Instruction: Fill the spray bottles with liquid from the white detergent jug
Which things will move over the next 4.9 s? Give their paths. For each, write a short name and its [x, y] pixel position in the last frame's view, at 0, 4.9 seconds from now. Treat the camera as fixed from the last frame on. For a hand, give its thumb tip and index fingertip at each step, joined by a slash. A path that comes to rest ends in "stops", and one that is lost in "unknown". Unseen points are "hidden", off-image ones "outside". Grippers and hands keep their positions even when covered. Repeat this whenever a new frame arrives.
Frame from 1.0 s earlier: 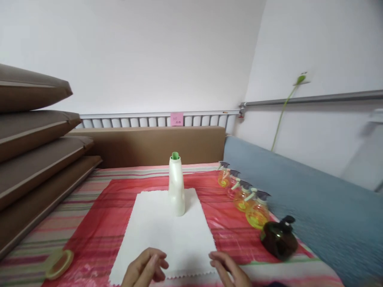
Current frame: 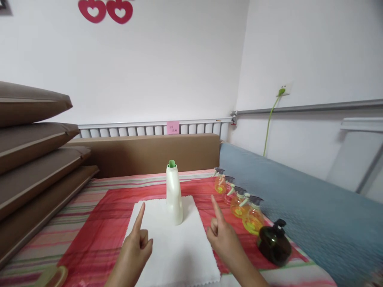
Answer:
dark green bottle: [274, 245] [244, 262]
black pump dispenser top: [279, 226] [258, 234]
right hand: [212, 226]/[214, 198] [242, 268]/[253, 240]

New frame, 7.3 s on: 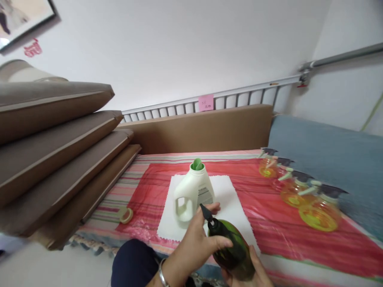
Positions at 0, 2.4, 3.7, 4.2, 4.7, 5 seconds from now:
dark green bottle: [232, 250] [273, 213] [271, 162] [269, 160] [266, 157] [261, 156]
black pump dispenser top: [209, 218] [190, 195] [199, 191] stops
white detergent jug: [194, 195] [206, 197] [214, 195] stops
left hand: [230, 239]/[219, 207] [188, 195]/[193, 182] [191, 190]/[200, 177] stops
right hand: [247, 243]/[232, 237] [290, 209]/[273, 204] [274, 153]/[273, 148] [271, 151]/[272, 145] [264, 151]/[270, 138] [256, 155]/[263, 134]

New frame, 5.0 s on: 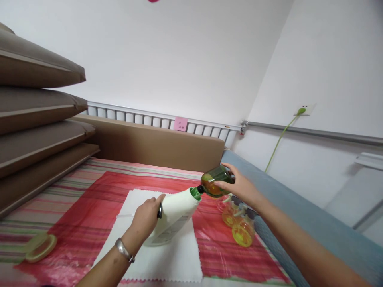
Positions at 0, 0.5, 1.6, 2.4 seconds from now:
dark green bottle: [217, 182] [195, 178] [186, 172] [182, 248]
black pump dispenser top: [160, 210] [157, 215] [142, 221] [106, 200]
white detergent jug: [174, 216] [171, 218] [158, 223] [155, 219]
left hand: [152, 210]/[164, 197] [148, 214]/[160, 198] [138, 224]/[146, 206] [124, 195]/[124, 184]
right hand: [215, 181]/[221, 164] [195, 190]/[188, 164] [182, 175]/[191, 151] [192, 237]/[178, 240]

